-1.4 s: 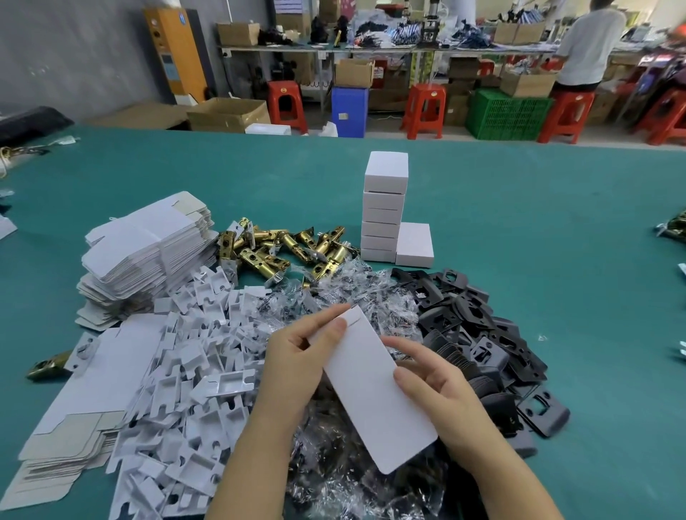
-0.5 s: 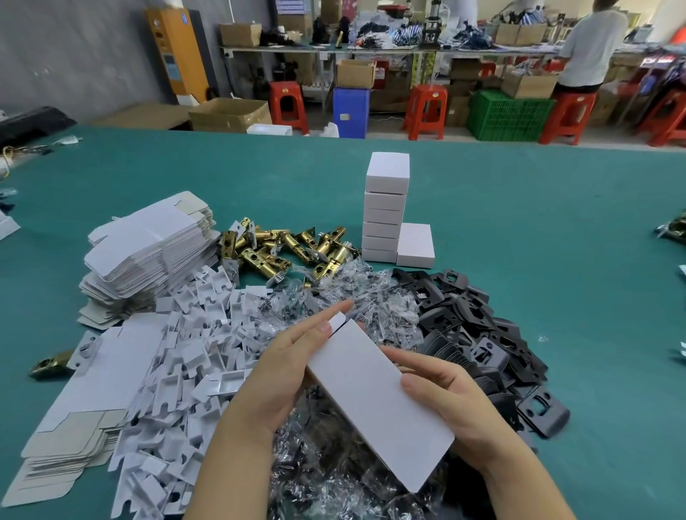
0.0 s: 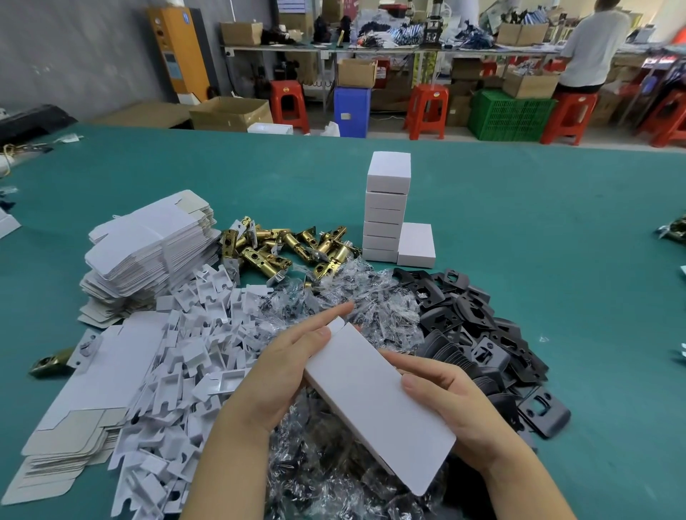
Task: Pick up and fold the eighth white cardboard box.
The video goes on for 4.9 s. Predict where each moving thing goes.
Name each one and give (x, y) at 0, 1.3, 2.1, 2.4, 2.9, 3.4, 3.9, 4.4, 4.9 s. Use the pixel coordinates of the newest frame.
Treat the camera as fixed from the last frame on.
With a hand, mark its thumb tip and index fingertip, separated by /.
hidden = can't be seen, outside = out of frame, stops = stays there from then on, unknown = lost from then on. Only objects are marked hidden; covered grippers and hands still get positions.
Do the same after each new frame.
white cardboard box: (377, 401) (383, 404) (389, 409) (391, 409) (392, 405) (395, 406) (396, 375) (391, 383) (396, 379)
left hand: (327, 329)/(345, 308) (341, 338)/(357, 305) (329, 365)/(362, 320) (332, 364)/(365, 321) (368, 359)/(366, 307) (368, 353)/(366, 304) (360, 326)/(361, 298) (356, 333)/(364, 304) (360, 335)/(378, 331)
right hand: (398, 380)/(376, 353) (400, 380)/(380, 355) (409, 382)/(383, 358) (408, 383)/(384, 359) (406, 379)/(384, 356) (407, 380)/(384, 357) (419, 360)/(400, 331) (413, 364)/(395, 335) (391, 383)/(398, 318)

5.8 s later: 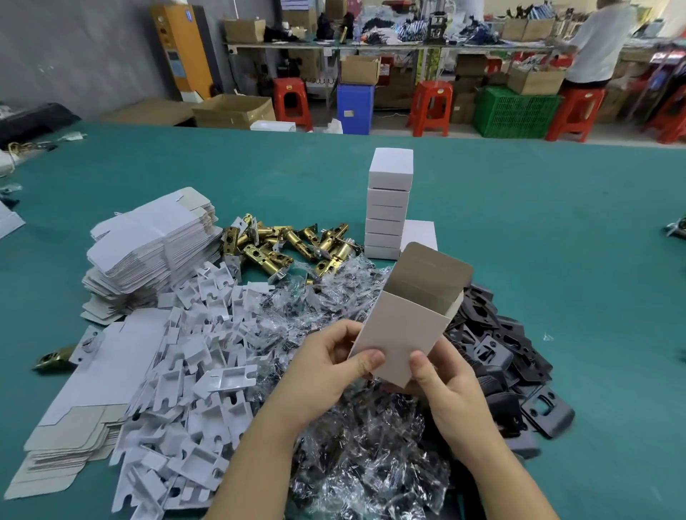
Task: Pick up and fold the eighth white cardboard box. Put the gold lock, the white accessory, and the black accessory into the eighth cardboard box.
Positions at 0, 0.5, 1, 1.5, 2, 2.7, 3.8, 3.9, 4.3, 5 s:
white cardboard box: (411, 316) (406, 318) (398, 319) (391, 322) (393, 320) (413, 313) (392, 320) (389, 322) (385, 328) (394, 322)
gold lock latch: (230, 248) (230, 248) (232, 249) (234, 250) (242, 251) (333, 324) (312, 324) (305, 291) (401, 264) (392, 285)
left hand: (384, 353)/(383, 336) (381, 354)/(379, 332) (301, 250)/(298, 263) (230, 256)/(240, 260) (236, 236)/(243, 236) (318, 332)/(314, 339) (319, 299)/(328, 292) (301, 265)/(310, 256) (366, 242)/(377, 222) (396, 291)/(405, 282)
right hand: (406, 352)/(401, 330) (397, 354)/(393, 328) (398, 358)/(391, 330) (388, 356)/(384, 333) (394, 358)/(387, 334) (417, 351)/(402, 324) (397, 355)/(389, 328) (396, 357)/(386, 330) (393, 357)/(384, 336) (406, 343)/(395, 323)

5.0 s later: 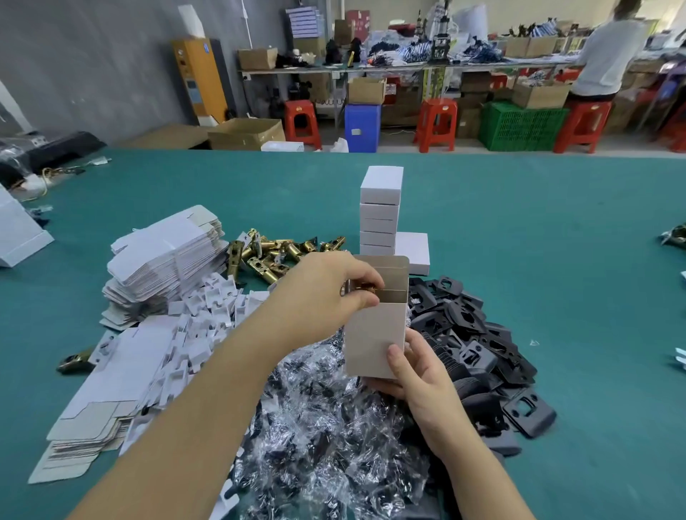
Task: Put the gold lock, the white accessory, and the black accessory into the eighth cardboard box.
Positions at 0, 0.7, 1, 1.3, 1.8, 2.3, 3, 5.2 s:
white cardboard box: (377, 325) (358, 328) (356, 328) (357, 325) (355, 325) (357, 325) (364, 333) hidden
white plastic accessory: (228, 375) (228, 375) (228, 375) (233, 375) (236, 360) (306, 272) hidden hidden
left hand: (375, 295)/(384, 288) (314, 277)/(317, 288) (251, 364)/(257, 347) (242, 381)/(256, 367) (245, 361)/(260, 353) (299, 266)/(301, 269) (363, 291)/(372, 297) (497, 385)/(488, 389)
right hand: (387, 344)/(379, 326) (375, 356)/(371, 335) stops

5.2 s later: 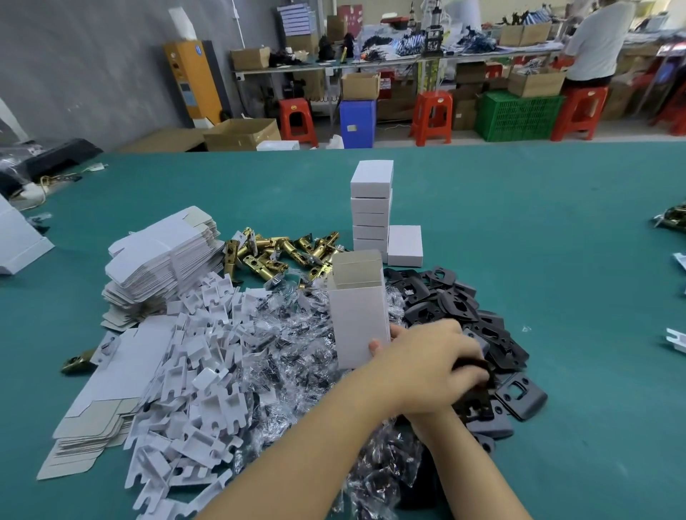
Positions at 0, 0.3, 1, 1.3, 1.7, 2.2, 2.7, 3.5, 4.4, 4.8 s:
white cardboard box: hidden (361, 334) (359, 320) (359, 320) (365, 323) (371, 309) (373, 308) (370, 308) (366, 317) (367, 313)
black plastic accessory: (475, 374) (397, 293) (349, 278) (360, 280) hidden hidden hidden hidden hidden hidden
small clear bag of screws: hidden hidden hidden hidden hidden hidden (279, 322) (299, 291) hidden hidden
left hand: (485, 370)/(477, 374) (390, 299)/(404, 299) (337, 259)/(353, 256) (351, 263)/(367, 264) (366, 285)/(369, 301) (310, 250)/(324, 255) (273, 330)/(275, 316) (295, 277)/(295, 288) (370, 268)/(373, 266) (352, 263)/(360, 262)

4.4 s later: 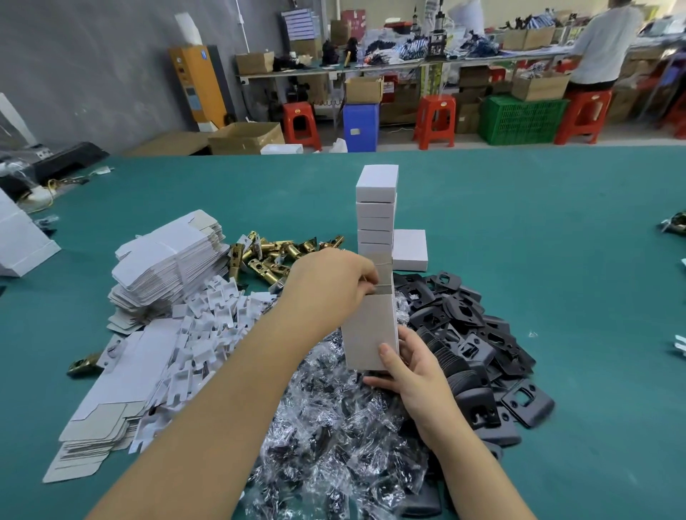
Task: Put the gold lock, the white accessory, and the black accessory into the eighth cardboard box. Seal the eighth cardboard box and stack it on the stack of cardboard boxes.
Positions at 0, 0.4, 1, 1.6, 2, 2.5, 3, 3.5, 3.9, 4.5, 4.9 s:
white cardboard box: (371, 322) (372, 317) (369, 310) (375, 340) (371, 342) (369, 347) (371, 354) stops
left hand: (376, 272)/(379, 271) (358, 268)/(366, 266) (360, 317)/(365, 292) (368, 345)/(367, 315) (334, 304)/(358, 301) (349, 319)/(363, 301) (348, 319)/(366, 312) (366, 325)/(368, 327) (364, 324)/(370, 326) (371, 331)/(370, 312) (372, 341)/(380, 317)
right hand: (380, 345)/(378, 329) (383, 344)/(380, 327) (379, 340)/(381, 320) (397, 338)/(403, 305) (395, 342)/(386, 320) (391, 344)/(381, 319) (395, 341)/(391, 314) (410, 337)/(394, 315) (402, 340)/(397, 309) (396, 343)/(395, 310) (390, 343)/(394, 307)

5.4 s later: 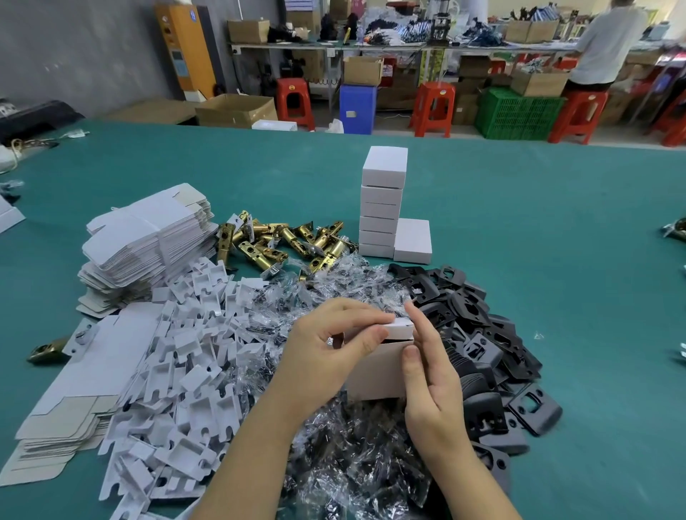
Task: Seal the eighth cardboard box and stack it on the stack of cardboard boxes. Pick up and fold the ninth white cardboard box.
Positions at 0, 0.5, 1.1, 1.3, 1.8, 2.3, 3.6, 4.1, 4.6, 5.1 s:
white cardboard box: (379, 361) (380, 363) (380, 355) (377, 340) (404, 325) (437, 228) (415, 232) stops
left hand: (382, 327)/(393, 311) (387, 342)/(401, 313) (380, 362)/(378, 307) (372, 353)/(376, 318) (360, 344)/(389, 305) (354, 325)/(351, 297) (357, 327)/(356, 301) (357, 324)/(356, 301) (362, 318)/(358, 306) (232, 277)/(241, 289)
right hand: (404, 346)/(405, 302) (409, 343)/(401, 311) (413, 343)/(402, 319) (425, 340)/(422, 308) (413, 320)/(397, 321) (453, 224)/(441, 232) (428, 220)/(430, 227) (364, 325)/(360, 303) (364, 370)/(363, 340) (361, 365)/(362, 339)

